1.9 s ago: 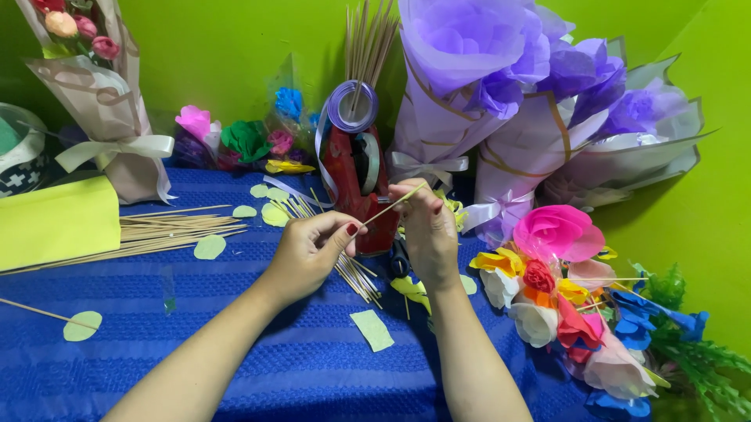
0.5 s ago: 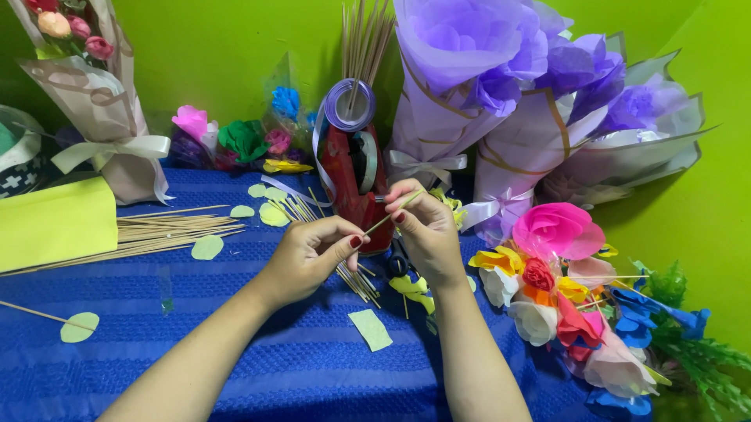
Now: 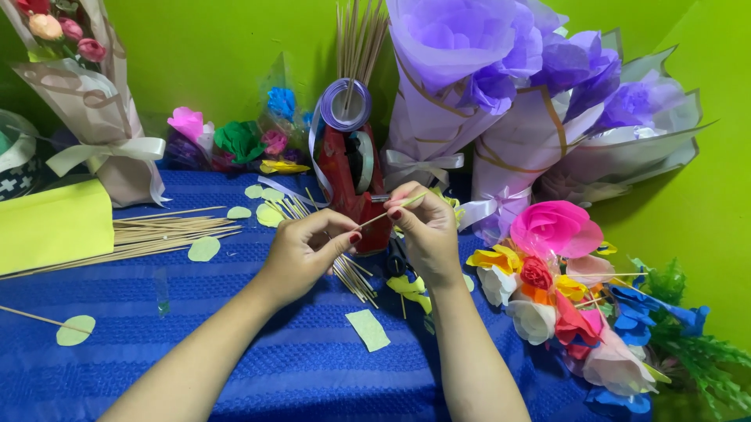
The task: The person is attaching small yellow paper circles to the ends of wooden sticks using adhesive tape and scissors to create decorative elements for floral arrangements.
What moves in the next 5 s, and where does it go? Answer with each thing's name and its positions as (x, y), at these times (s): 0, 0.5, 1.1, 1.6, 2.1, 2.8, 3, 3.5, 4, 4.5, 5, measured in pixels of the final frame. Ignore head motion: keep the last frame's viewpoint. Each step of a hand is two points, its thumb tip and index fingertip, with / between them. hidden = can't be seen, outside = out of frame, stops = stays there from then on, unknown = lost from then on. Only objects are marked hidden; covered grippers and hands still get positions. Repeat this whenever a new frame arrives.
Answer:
wooden stick with yellow paper tip: (384, 216) (389, 221) (397, 231) (380, 208) (380, 211) (378, 208) (377, 206) (374, 205) (353, 183) (333, 172) (332, 166)
black-handled scissors: (395, 257) (395, 257) (395, 257) (395, 257) (395, 257) (395, 257) (395, 257) (395, 257) (395, 257) (402, 248) (414, 210)
left hand: (357, 236)/(361, 229) (357, 239)/(366, 238) (362, 248)/(373, 252) (349, 228)/(358, 229) (350, 226)/(361, 229) (345, 223)/(354, 227) (342, 221)/(351, 224) (338, 219)/(345, 220) (317, 200)/(324, 204) (299, 193)/(306, 193) (298, 188)/(304, 191)
right hand: (388, 210)/(391, 212) (391, 215)/(388, 203) (395, 229)/(399, 229) (440, 196)/(400, 197) (388, 201)/(387, 203) (413, 188)/(400, 188) (413, 187)/(398, 182) (410, 188)/(408, 182) (412, 241)/(415, 253) (399, 256)/(411, 242) (403, 240)/(409, 203)

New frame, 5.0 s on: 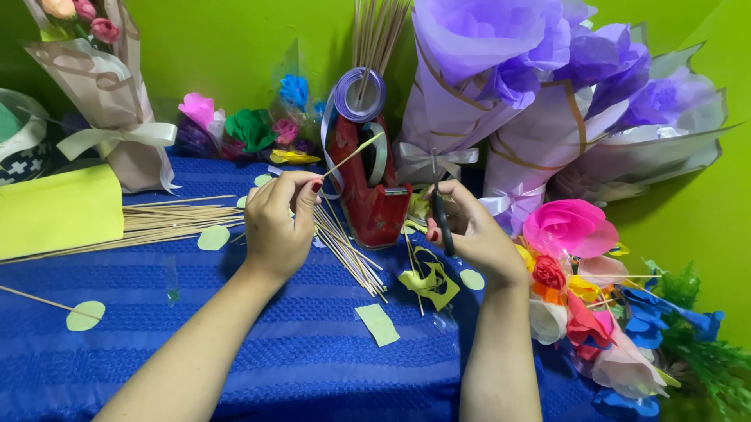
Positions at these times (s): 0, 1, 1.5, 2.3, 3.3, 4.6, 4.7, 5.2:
wooden stick with yellow paper tip: (349, 157) (361, 182) (355, 180) (358, 185) (351, 180) (341, 167) (345, 169) (277, 167)
black-handled scissors: (438, 205) (408, 211) (401, 210) (402, 208) (408, 203) (509, 193) (474, 175) (439, 181)
left hand: (313, 179)/(319, 183) (327, 187)/(330, 198) (321, 183)/(323, 193) (323, 185)/(325, 195) (318, 181)/(322, 193) (310, 180)/(318, 186) (313, 183)/(319, 187) (264, 178)/(274, 181)
right hand: (418, 235)/(423, 197) (383, 229)/(388, 215) (379, 228)/(381, 217) (389, 233)/(383, 230) (387, 230)/(391, 228) (477, 193)/(477, 186) (444, 176)/(450, 175) (414, 198)/(427, 178)

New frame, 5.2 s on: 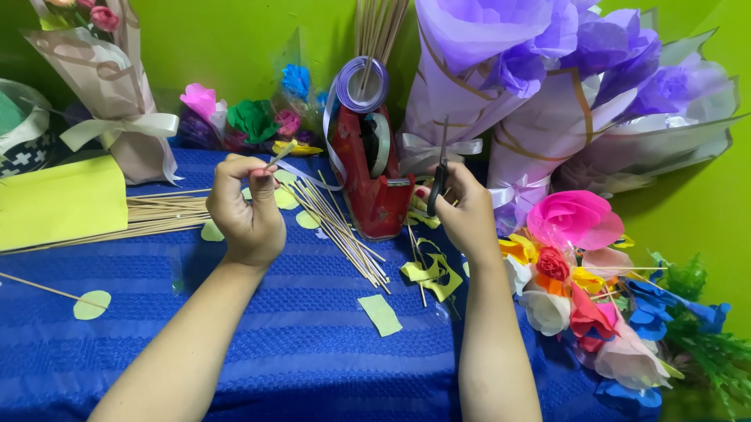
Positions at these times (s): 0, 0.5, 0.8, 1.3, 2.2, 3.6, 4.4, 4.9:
wooden stick with yellow paper tip: (277, 158) (301, 144) (314, 142) (324, 143) (250, 106) hidden hidden hidden
black-handled scissors: (441, 172) (456, 188) (446, 215) (427, 208) (417, 237) stops
small yellow paper circle: (211, 231) (211, 231) (211, 231) (211, 231) (211, 231) (220, 233) (253, 196) (278, 201)
left hand: (264, 169)/(274, 173) (278, 168)/(290, 169) (286, 166)/(293, 167) (298, 164)/(297, 162) (275, 147)/(270, 144) (206, 215)/(206, 214) (245, 204)/(242, 203) (321, 227)/(321, 205)
right hand: (416, 190)/(429, 170) (436, 195)/(444, 184) (435, 252)/(432, 224) (426, 225)/(433, 202) (458, 206)/(438, 164) (386, 275)/(374, 265) (416, 173)/(417, 159) (401, 165)/(414, 149)

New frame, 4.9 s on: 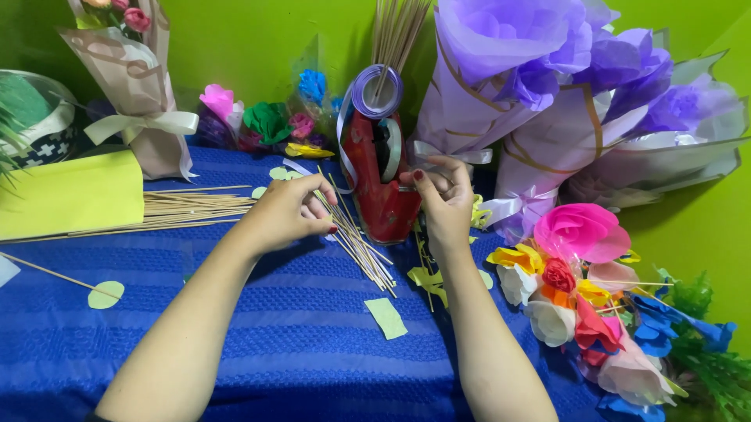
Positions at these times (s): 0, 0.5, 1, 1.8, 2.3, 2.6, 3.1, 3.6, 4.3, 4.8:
small yellow paper circle: (292, 202) (318, 209) (346, 213) (350, 196) (357, 203) (357, 203) (365, 209) (365, 210) (364, 210) (337, 177)
piece of clear tape: (405, 183) (412, 203) (411, 200) (398, 202) (376, 214) (375, 228) (368, 212) (366, 211) hidden hidden
left hand: (332, 229)/(333, 208) (329, 224)/(336, 208) (339, 218)/(346, 195) (344, 196)/(345, 187) (351, 203)/(352, 195) (351, 202)/(352, 194) (355, 205)/(359, 188) (355, 207)/(358, 183) (366, 214)/(356, 169) (342, 179)/(328, 145)
right hand: (414, 172)/(427, 157) (408, 201)/(427, 181) (409, 197)/(422, 182) (410, 218)/(417, 174) (389, 212)/(382, 205) (388, 219)/(383, 214) (368, 223)/(365, 194) (372, 224)/(363, 195) (367, 235)/(370, 170) (366, 242)/(366, 242)

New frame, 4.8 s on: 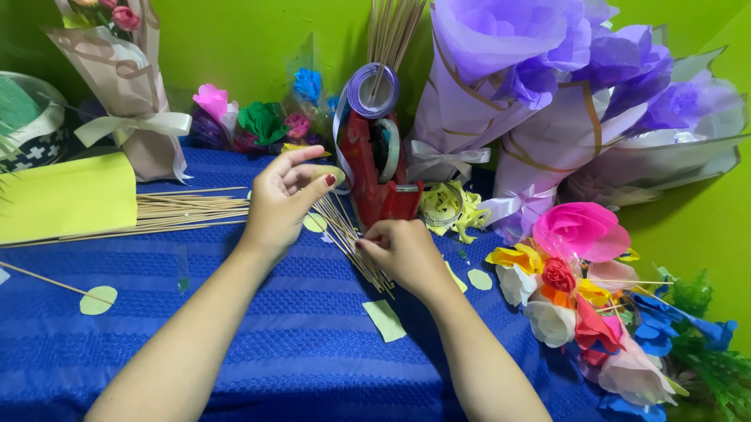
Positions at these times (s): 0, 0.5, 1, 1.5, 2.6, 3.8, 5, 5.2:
small yellow paper circle: (332, 177) (245, 147) (332, 189) (399, 190) (418, 184) (459, 172) (449, 174) (448, 172)
left hand: (337, 179)/(323, 145) (248, 143)/(210, 127) (339, 193)/(327, 163) (305, 194)/(311, 186) (232, 191)/(226, 184) (390, 107)/(403, 78) (399, 93)/(398, 62) (394, 93)/(401, 56)
right hand: (363, 242)/(363, 242) (357, 249)/(360, 245) (352, 219)/(352, 198) (409, 192)/(408, 187) (427, 187)/(427, 184) (464, 184)/(465, 185) (456, 180)/(457, 184) (455, 180)/(456, 182)

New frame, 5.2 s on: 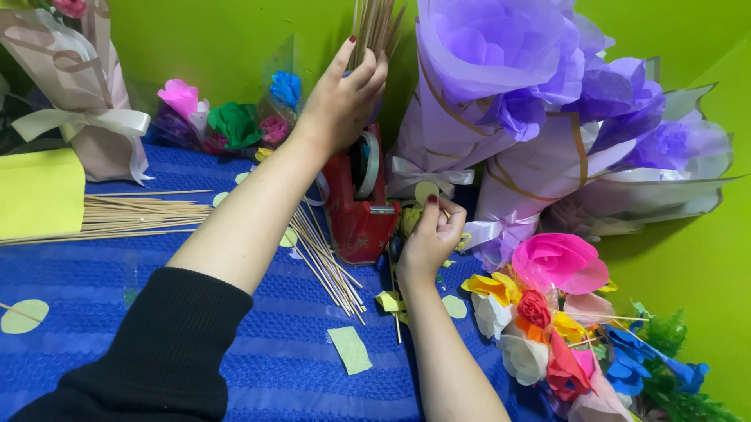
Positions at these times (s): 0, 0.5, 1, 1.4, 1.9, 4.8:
left hand: (377, 103)/(387, 66) (379, 90)/(386, 64) (373, 94)/(384, 63) (372, 96)/(385, 62) (379, 83)/(386, 50) unknown

